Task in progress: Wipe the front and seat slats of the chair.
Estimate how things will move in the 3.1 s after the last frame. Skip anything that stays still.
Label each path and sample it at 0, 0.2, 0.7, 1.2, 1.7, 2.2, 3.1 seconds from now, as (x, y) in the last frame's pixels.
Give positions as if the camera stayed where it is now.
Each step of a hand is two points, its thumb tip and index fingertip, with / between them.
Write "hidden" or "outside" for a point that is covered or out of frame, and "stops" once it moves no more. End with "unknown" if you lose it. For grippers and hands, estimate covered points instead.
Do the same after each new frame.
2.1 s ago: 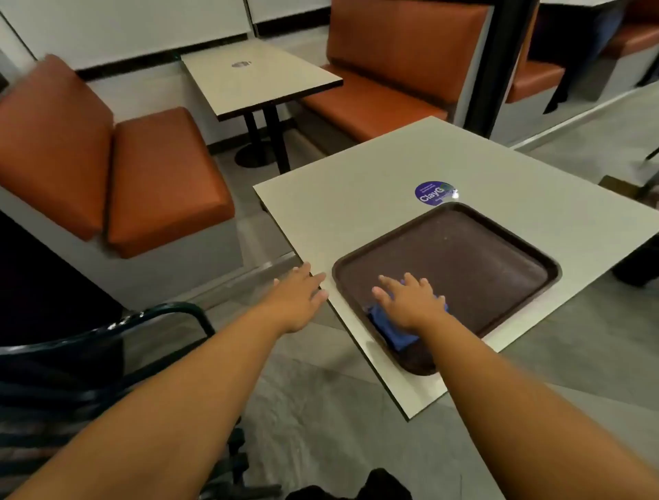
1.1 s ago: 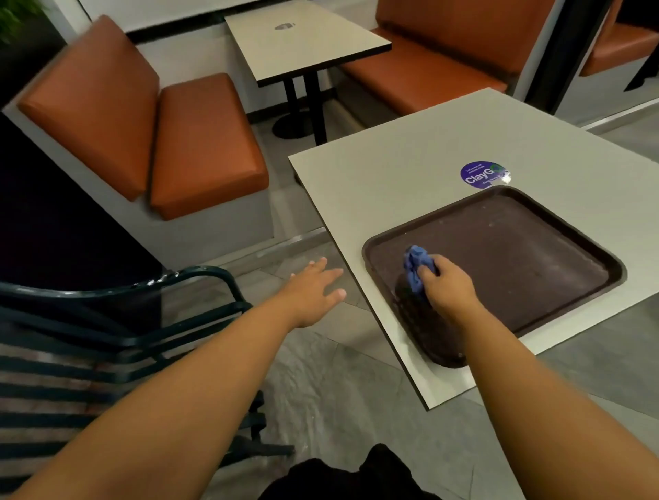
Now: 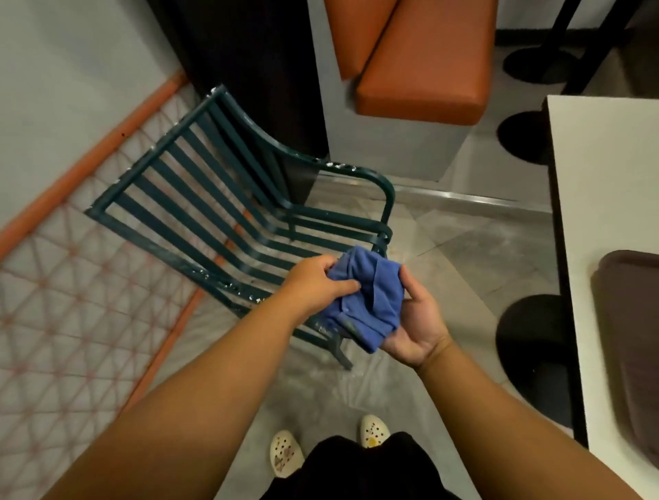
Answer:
blue cloth: (367, 296) (355, 317) (345, 341) (331, 328) (331, 332) (330, 350) (335, 356)
left hand: (359, 283)/(346, 275) (318, 280)/(314, 276) (308, 322)/(320, 295) (313, 320)/(319, 312) (313, 324)/(314, 322) (319, 326)/(324, 312) (318, 325)/(322, 316)
right hand: (393, 266)/(349, 270) (388, 288)/(347, 294) (360, 321)/(340, 335) (333, 323)/(342, 313) (324, 338)/(338, 321) (337, 345)/(339, 336) (341, 350)/(342, 341)

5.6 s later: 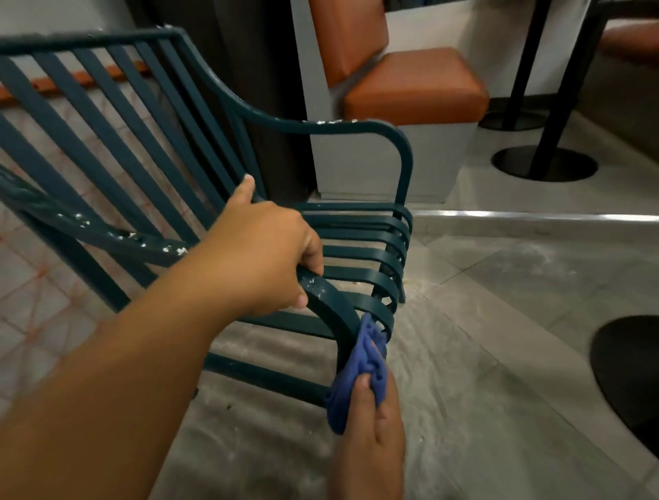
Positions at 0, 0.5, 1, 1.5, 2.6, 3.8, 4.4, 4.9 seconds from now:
blue cloth: (358, 369) (298, 274) (269, 255) (235, 268) (232, 256) (243, 244) (239, 265) (234, 269)
left hand: (313, 296)/(326, 267) (225, 281)/(179, 183) (188, 278)/(143, 196) (160, 300)/(107, 225) (150, 266)/(156, 257) (111, 260)/(166, 262) (118, 263)/(172, 263) (115, 262)/(174, 263)
right hand: (347, 366)/(365, 324) (281, 286)/(298, 236) (251, 295)/(264, 243) (253, 276)/(242, 232) (233, 263)/(225, 199) (244, 245)/(246, 267) (257, 272)/(243, 271) (239, 277)/(221, 259)

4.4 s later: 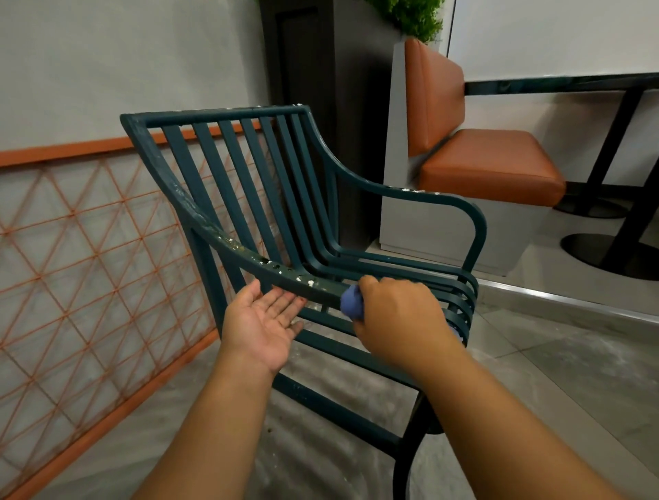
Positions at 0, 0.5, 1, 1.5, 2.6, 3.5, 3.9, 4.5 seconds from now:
blue cloth: (353, 302) (346, 304) (356, 277) (344, 289) (305, 275) (315, 285) (296, 282) (266, 266)
left hand: (262, 282)/(289, 288) (257, 280)/(290, 288) (269, 254)/(296, 280) (258, 253)/(279, 289) (248, 263)/(279, 293) (244, 263)/(276, 290) (240, 265)/(274, 289) (222, 267)/(257, 292)
right hand: (367, 311)/(355, 308) (349, 312)/(337, 294) (345, 267)/(354, 273) (335, 298)/(337, 267) (307, 271)/(308, 265) (313, 269)/(320, 287) (291, 302)/(300, 271) (267, 283)/(267, 248)

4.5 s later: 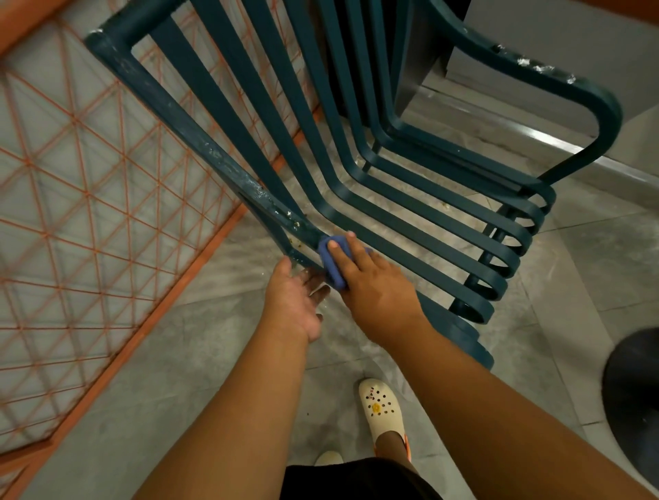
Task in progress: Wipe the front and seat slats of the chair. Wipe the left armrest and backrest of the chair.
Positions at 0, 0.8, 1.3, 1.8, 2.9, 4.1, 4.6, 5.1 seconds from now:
blue cloth: (336, 261) (334, 256) (338, 269) (283, 272) (330, 236) (288, 206) (304, 212) (281, 193)
left hand: (290, 257)/(323, 265) (293, 262)/(325, 269) (288, 234)/(329, 242) (288, 257)/(286, 242) (350, 256)/(343, 242) (316, 217)/(296, 201) (326, 223)/(302, 215) (302, 205)/(273, 202)
right hand: (338, 282)/(335, 236) (334, 281)/(308, 242) (353, 232)/(333, 219) (351, 266)/(361, 244) (355, 276)/(369, 279) (350, 286)/(369, 272) (358, 276)/(372, 276) (313, 237)/(316, 218)

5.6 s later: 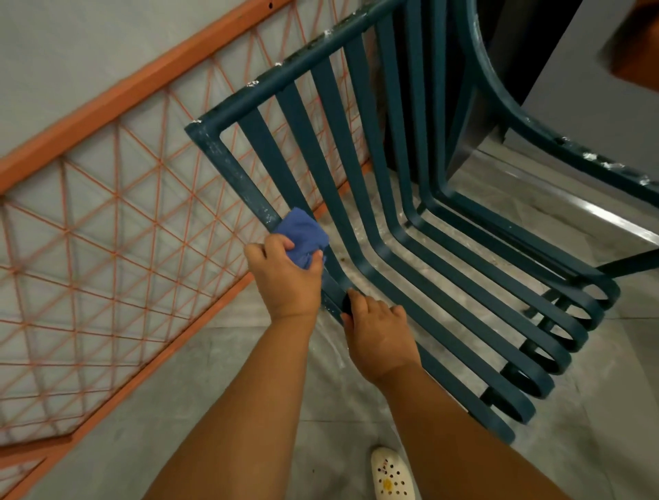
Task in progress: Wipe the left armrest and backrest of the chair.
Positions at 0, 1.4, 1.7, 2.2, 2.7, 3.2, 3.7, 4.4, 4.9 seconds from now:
blue cloth: (301, 235) (274, 212) (246, 178) (260, 201) (251, 184) (232, 162) (234, 167) (196, 104) (230, 71)
left hand: (321, 253)/(292, 247) (295, 219)/(263, 222) (274, 186)/(234, 192) (280, 203)/(251, 214) (254, 173)/(226, 182) (236, 157)/(202, 158) (240, 167)/(209, 173) (165, 109)/(146, 69) (182, 85)/(182, 56)
right hand: (346, 310)/(348, 290) (343, 309)/(347, 307) (342, 308)/(345, 305) (335, 304)/(342, 292) (300, 260)/(305, 250) (304, 260)/(308, 246) (281, 226)/(276, 199) (204, 125)/(190, 69) (203, 117)/(204, 111)

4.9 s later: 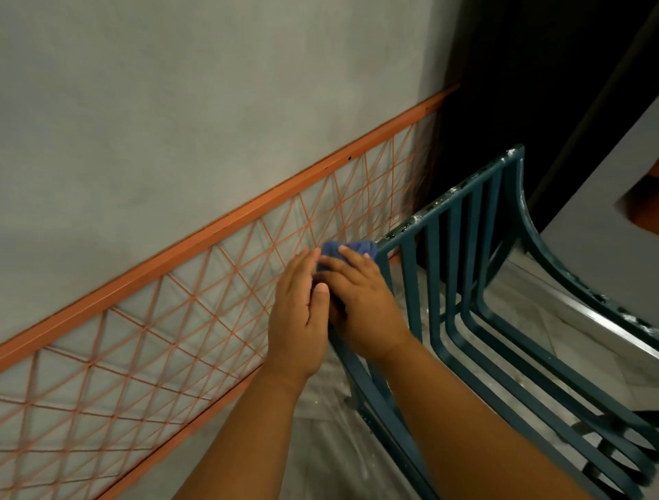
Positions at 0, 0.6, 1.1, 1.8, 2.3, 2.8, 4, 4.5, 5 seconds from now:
blue cloth: (346, 255) (358, 253) (365, 281) (394, 229) (390, 225) (417, 210) (402, 220) (417, 219) (416, 227)
left hand: (320, 280)/(316, 248) (290, 259)/(300, 240) (339, 242)/(343, 224) (365, 238)/(341, 214) (370, 242)/(345, 218) (363, 238)/(342, 212) (379, 216)/(356, 197) (372, 202)/(363, 187) (362, 202)/(360, 190)
right hand: (323, 293)/(317, 279) (345, 271)/(334, 267) (362, 314)/(350, 289) (358, 252)/(349, 242) (376, 253)/(361, 246) (369, 227)/(370, 232) (381, 241)/(372, 230) (384, 252)/(375, 232) (365, 250)/(359, 247)

